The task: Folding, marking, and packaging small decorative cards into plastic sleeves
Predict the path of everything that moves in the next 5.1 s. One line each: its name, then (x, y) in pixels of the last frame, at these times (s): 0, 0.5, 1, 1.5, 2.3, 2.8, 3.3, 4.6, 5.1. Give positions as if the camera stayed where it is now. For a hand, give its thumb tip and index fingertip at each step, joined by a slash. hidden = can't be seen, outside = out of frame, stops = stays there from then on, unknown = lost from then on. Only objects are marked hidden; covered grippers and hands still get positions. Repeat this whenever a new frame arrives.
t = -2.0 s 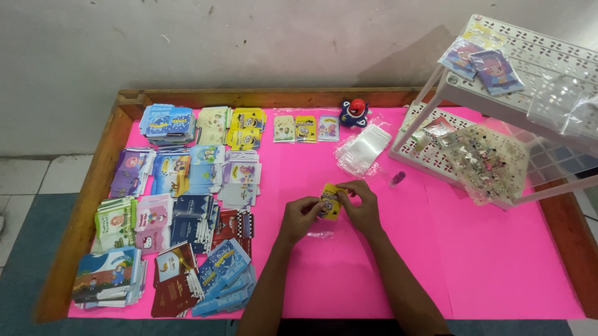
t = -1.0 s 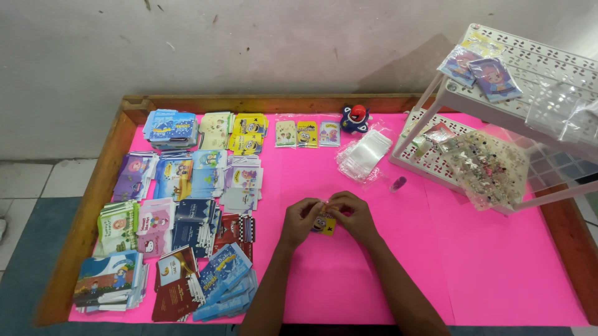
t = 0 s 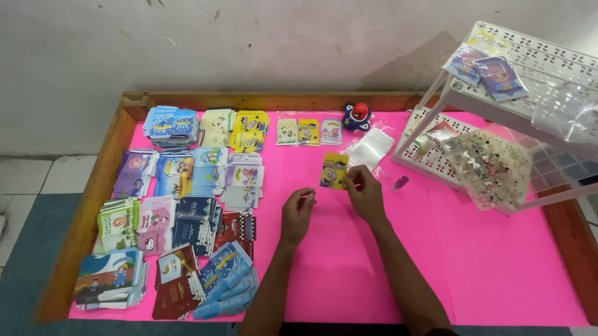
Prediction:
yellow cartoon card in clear sleeve: (334, 172) (311, 133) (307, 131) (312, 131) stops
cream folding card with white inside: (215, 128) (215, 128) (215, 128) (215, 128) (215, 128) (215, 128) (216, 124) (329, 218) (323, 198)
left hand: (311, 195)/(314, 190) (314, 197)/(316, 194) (316, 197)/(319, 194) (320, 197)/(321, 193) (324, 203)/(327, 199) (254, 146)/(254, 139) (228, 143)/(219, 142) (326, 192)/(327, 199) (330, 215)/(325, 203)
right hand: (345, 179)/(348, 176) (317, 136)/(318, 131) (309, 141)/(311, 132) (335, 198)/(330, 192) (331, 204)/(326, 199) (328, 205)/(324, 200) (329, 206)/(324, 201) (336, 210)/(330, 198) (329, 205)/(331, 197)

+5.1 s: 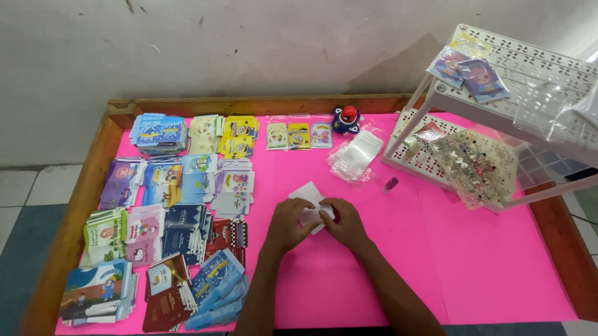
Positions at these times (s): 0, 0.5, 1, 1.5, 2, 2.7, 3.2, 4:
left hand: (320, 221)/(314, 208) (312, 229)/(312, 225) (311, 230)/(312, 225) (307, 231)/(308, 224) (303, 228)/(305, 219) (304, 227)/(309, 226) (312, 231)/(310, 229) (311, 226)/(301, 196)
right hand: (318, 211)/(320, 203) (317, 217)/(323, 215) (317, 227)/(318, 225) (320, 228)/(319, 222) (330, 226)/(323, 219) (327, 226)/(321, 215) (322, 228)/(322, 227) (324, 222)/(328, 213)

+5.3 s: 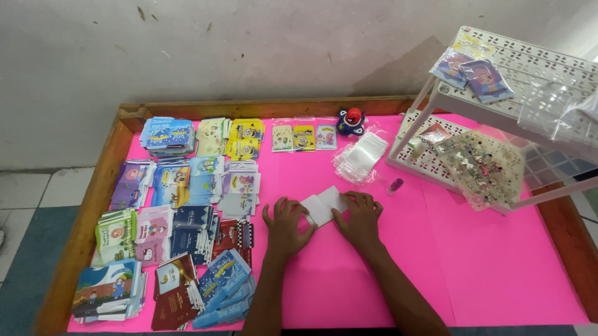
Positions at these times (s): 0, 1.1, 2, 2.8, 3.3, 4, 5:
left hand: (314, 226)/(306, 215) (318, 222)/(312, 212) (315, 218)/(313, 211) (318, 223)/(313, 211) (317, 223)/(312, 208) (310, 213)/(309, 207) (313, 217)/(313, 211)
right hand: (334, 209)/(341, 197) (332, 210)/(347, 190) (320, 221)/(319, 208) (335, 218)/(336, 214) (335, 216)/(325, 196) (324, 220)/(322, 207) (323, 217)/(325, 212)

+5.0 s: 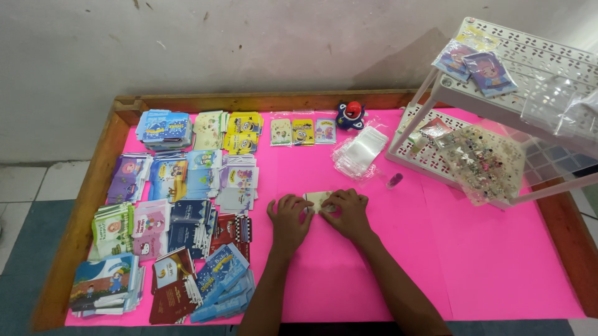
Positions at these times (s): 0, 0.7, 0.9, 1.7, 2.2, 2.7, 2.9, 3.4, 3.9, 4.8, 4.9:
small purple glue tape pen: (395, 179) (395, 179) (395, 179) (396, 180) (337, 208) (324, 222) (335, 212) (329, 218) (340, 208) (334, 201) (330, 197)
left hand: (312, 212)/(312, 206) (313, 211)/(311, 197) (311, 209)/(310, 198) (305, 203)/(305, 198) (302, 201)/(299, 200) stops
right hand: (322, 212)/(324, 207) (322, 207)/(323, 204) (321, 205)/(322, 204) (384, 181)/(395, 176) (328, 209)/(330, 200) (315, 225)/(316, 216) (326, 213)/(329, 206) (319, 221)/(321, 213) (331, 208)/(333, 200) (325, 202)/(328, 195) (324, 200)/(326, 191)

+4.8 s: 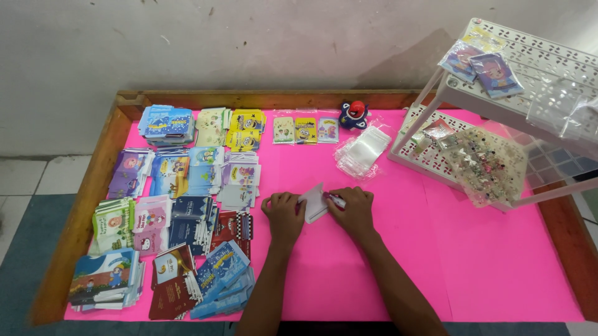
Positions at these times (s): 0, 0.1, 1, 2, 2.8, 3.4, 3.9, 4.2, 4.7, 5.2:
small purple glue tape pen: (336, 200) (332, 195) (326, 218) (337, 190) (395, 182) stops
left hand: (304, 201)/(300, 200) (304, 200)/(300, 200) (304, 200)/(299, 201) (302, 201)/(299, 200) (317, 218)/(320, 205) (318, 214)/(318, 206) (313, 217)/(310, 206) (317, 218)/(318, 216) (321, 208)/(315, 210) (313, 205)/(314, 212)
right hand: (327, 201)/(330, 194) (326, 198)/(328, 190) (317, 221)/(318, 215) (333, 196)/(337, 186) (384, 187)/(398, 172) (321, 211)/(317, 201) (327, 215)/(320, 197) (326, 219)/(324, 199) (320, 212)/(323, 209) (326, 206)/(327, 206)

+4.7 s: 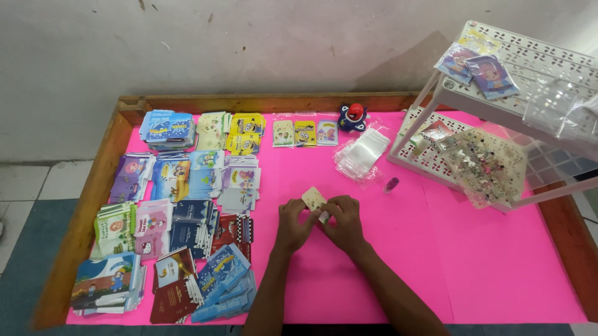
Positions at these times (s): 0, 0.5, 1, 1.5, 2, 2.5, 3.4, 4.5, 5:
clear plastic sleeve: hidden hidden hidden hidden (359, 162) (323, 188) (316, 192) (317, 200) (313, 206)
left hand: (320, 209)/(314, 212) (313, 207)/(314, 214) (316, 208)/(315, 210) (312, 204)/(311, 208) (312, 205)/(312, 209) (315, 208)/(314, 207) (312, 205)/(313, 204) (308, 204)/(313, 197) (310, 203)/(317, 200)
right hand: (320, 214)/(322, 211) (326, 208)/(326, 208) (328, 206)/(328, 207) (344, 190)/(346, 174) (351, 171)/(353, 170) (333, 184)/(327, 186) (323, 202)/(326, 191) (328, 205)/(327, 205) (330, 199)/(329, 199)

